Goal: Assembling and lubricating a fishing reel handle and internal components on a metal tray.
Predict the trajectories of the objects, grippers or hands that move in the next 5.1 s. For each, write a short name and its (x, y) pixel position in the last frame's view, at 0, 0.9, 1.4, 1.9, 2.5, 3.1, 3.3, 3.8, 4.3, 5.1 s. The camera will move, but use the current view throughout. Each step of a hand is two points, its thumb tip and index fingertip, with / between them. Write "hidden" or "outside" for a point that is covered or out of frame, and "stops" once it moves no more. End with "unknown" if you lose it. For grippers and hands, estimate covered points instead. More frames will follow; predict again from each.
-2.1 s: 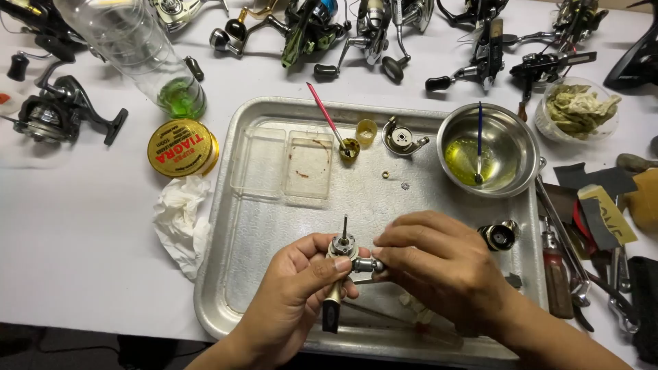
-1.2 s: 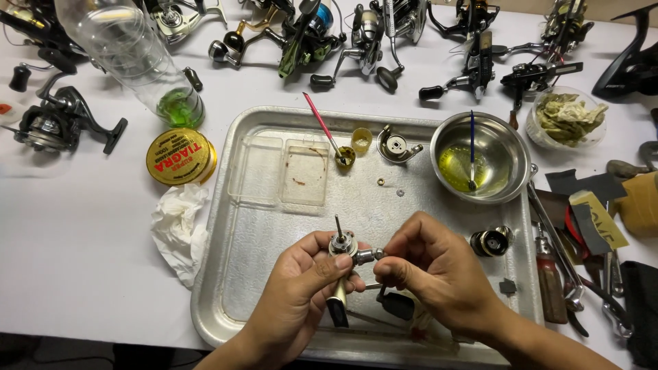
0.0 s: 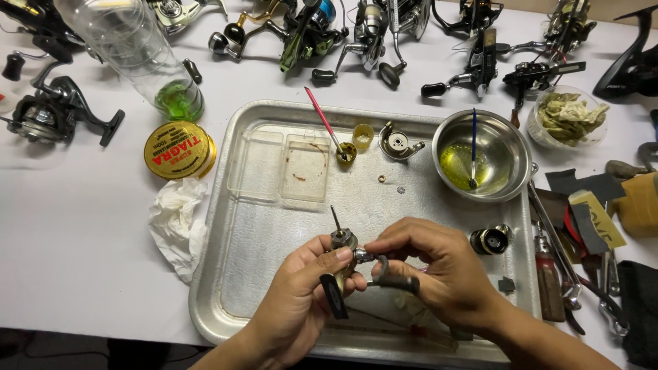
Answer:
silver fishing reel body with crank handle: (342, 255) (334, 247) (340, 254) (334, 248) (337, 246) (331, 244) (336, 247) (353, 249) (366, 251) (319, 231)
left hand: (349, 250)/(346, 251) (341, 243)/(345, 236) (347, 258)/(345, 241) (340, 250)/(338, 239) (343, 247)/(342, 235) (336, 245)/(328, 234) (342, 249)/(332, 237) (324, 237)/(331, 242) (348, 290)/(369, 297) (298, 273)/(316, 280)
right hand: (375, 271)/(369, 251) (369, 257)/(375, 239) (398, 239)/(400, 221) (398, 236)/(405, 223) (385, 284)/(391, 284) (397, 290)/(410, 281) (408, 264)/(425, 250) (388, 274)/(389, 267) (401, 257)/(405, 262) (360, 304)/(372, 299)

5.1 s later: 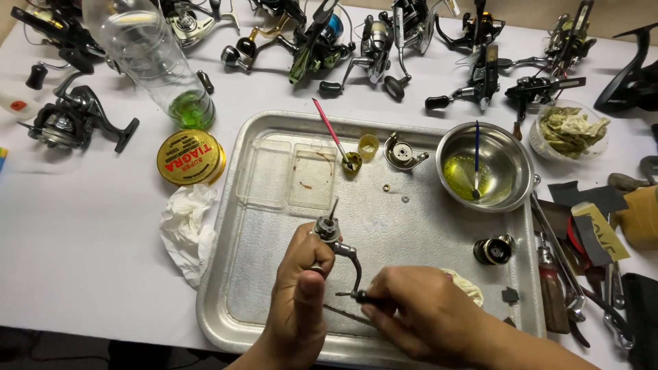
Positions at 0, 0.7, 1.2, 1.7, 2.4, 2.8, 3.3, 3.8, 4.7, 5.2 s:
silver fishing reel body with crank handle: (326, 236) (329, 260) (320, 261) (338, 285) (365, 304) (400, 321) (400, 318) (395, 314) (314, 272) (307, 267)
pink-handled brush: (332, 132) (332, 132) (332, 132) (332, 132) (332, 132) (332, 132) (332, 132) (332, 132) (322, 116) (337, 112)
left hand: (306, 275)/(322, 285) (320, 302)/(329, 306) (363, 328)/(338, 299) (410, 351)/(353, 307) (378, 318)/(364, 329) (404, 339)/(402, 341) (400, 338)/(405, 320) (401, 334)/(402, 298) (310, 307)/(318, 301) (353, 344)/(313, 296)
right hand: (364, 310)/(376, 305) (397, 277)/(418, 265) (377, 311)/(382, 293) (376, 312)/(368, 304) (378, 272)/(366, 262) (376, 296)/(354, 286) (368, 319)/(368, 327) (366, 318)/(372, 328) (319, 121)/(327, 106) (328, 101)/(325, 74)

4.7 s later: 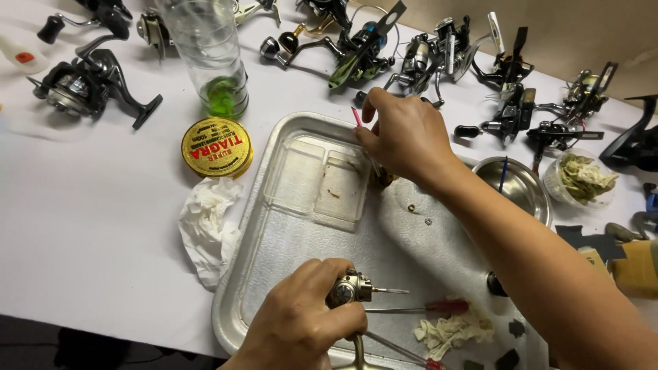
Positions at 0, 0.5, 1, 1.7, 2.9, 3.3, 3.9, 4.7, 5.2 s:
silver fishing reel body with crank handle: (349, 289) (348, 284) (383, 294) (398, 298) (398, 299) (399, 300) (399, 300) (361, 279) (353, 275)
pink-handled brush: (361, 126) (385, 127) (494, 241) (474, 253) (517, 299) (499, 299) (495, 296) (396, 129) (359, 126)
left hand: (342, 326)/(353, 321) outside/(352, 315) outside/(374, 324) outside/(390, 324) (356, 254)/(373, 312) (362, 261)/(376, 315) (362, 263)/(374, 314) (369, 307)/(353, 319) (362, 308)/(348, 315)
right hand: (360, 131)/(369, 118) (381, 115)/(382, 88) (519, 229)/(513, 214) (496, 246)/(495, 227) (541, 301)/(571, 294) (519, 302)/(548, 297) (513, 295)/(541, 295) (389, 121)/(390, 106) (359, 134)/(359, 116)

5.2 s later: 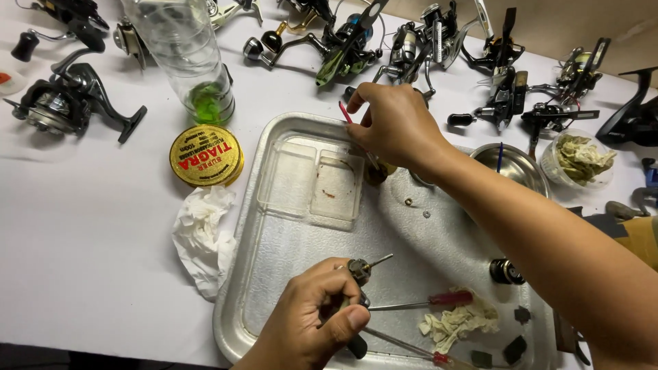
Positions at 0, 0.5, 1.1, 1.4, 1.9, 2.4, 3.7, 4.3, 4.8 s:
silver fishing reel body with crank handle: (354, 276) (350, 260) (370, 259) (391, 273) (391, 274) (384, 279) (390, 287) (389, 285) (388, 282)
pink-handled brush: (351, 122) (360, 138) stops
left hand: (364, 310)/(351, 317) (344, 279)/(354, 292) (396, 294)/(381, 301) (409, 309)/(391, 318) (404, 310)/(391, 317) (411, 328)/(392, 325) (427, 357)/(398, 334) (416, 350)/(392, 334) (414, 342)/(392, 329)
right hand: (351, 131)/(350, 112) (427, 190)/(436, 195) (420, 322)/(419, 316) (451, 282)/(448, 282) (421, 356)/(437, 348) (408, 316)/(419, 311) (460, 313)/(464, 308) (455, 335)/(456, 328) (430, 361)/(437, 350)

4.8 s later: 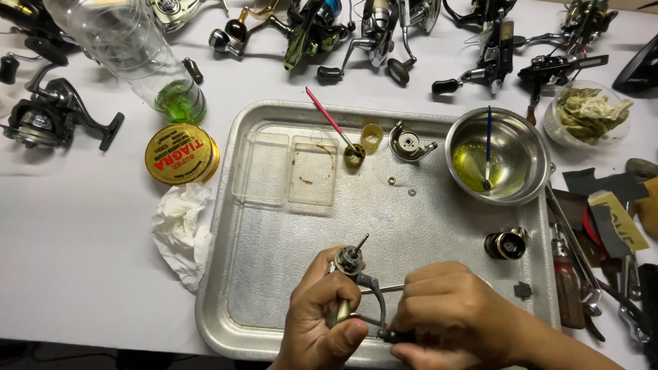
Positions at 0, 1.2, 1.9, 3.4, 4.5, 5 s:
silver fishing reel body with crank handle: (347, 267) (331, 260) (326, 258) (340, 272) (351, 285) (354, 285)
reel rotor with bail wire: (407, 144) (407, 144) (407, 144) (400, 245) (385, 270) (387, 276)
left hand: (359, 328)/(355, 315) (342, 301)/(320, 240) (349, 300)/(319, 240) (376, 331)/(344, 255) (374, 357)/(358, 266) (374, 356)/(358, 267)
right hand: (388, 346)/(402, 335) (529, 260)/(527, 231) (478, 205)/(474, 181) (420, 264)/(393, 220) (409, 292)/(373, 255) (410, 293)/(374, 264)

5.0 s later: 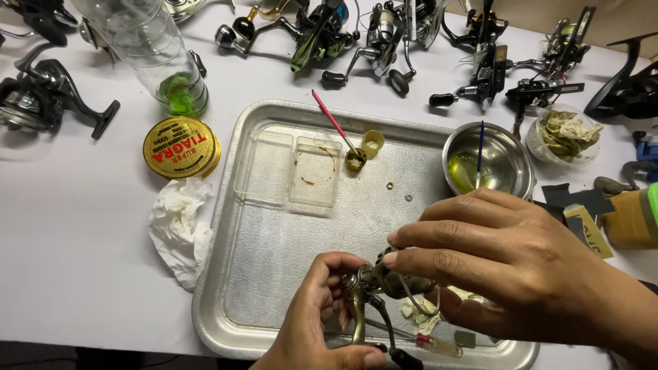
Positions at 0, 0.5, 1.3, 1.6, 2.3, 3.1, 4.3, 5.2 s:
silver fishing reel body with crank handle: (360, 284) (360, 283) (359, 282) (359, 282) (356, 288) (350, 285) (335, 275) (325, 275)
reel rotor with bail wire: (401, 273) (402, 267) (404, 267) (399, 271) (385, 283) (372, 276) (351, 266) (347, 270)
left hand: (382, 351)/(361, 267) (385, 360)/(364, 266) (386, 361)/(361, 266) (390, 364)/(363, 266) outside/(366, 261) outside/(356, 258) (337, 272)/(344, 247) (335, 275)/(338, 249)
right hand: (427, 288)/(392, 261) (420, 287)/(399, 239) (421, 292)/(406, 235) (418, 299)/(400, 241) (412, 305)/(379, 272) (402, 324)/(389, 242) (428, 180)/(423, 171) (397, 182)/(405, 189)

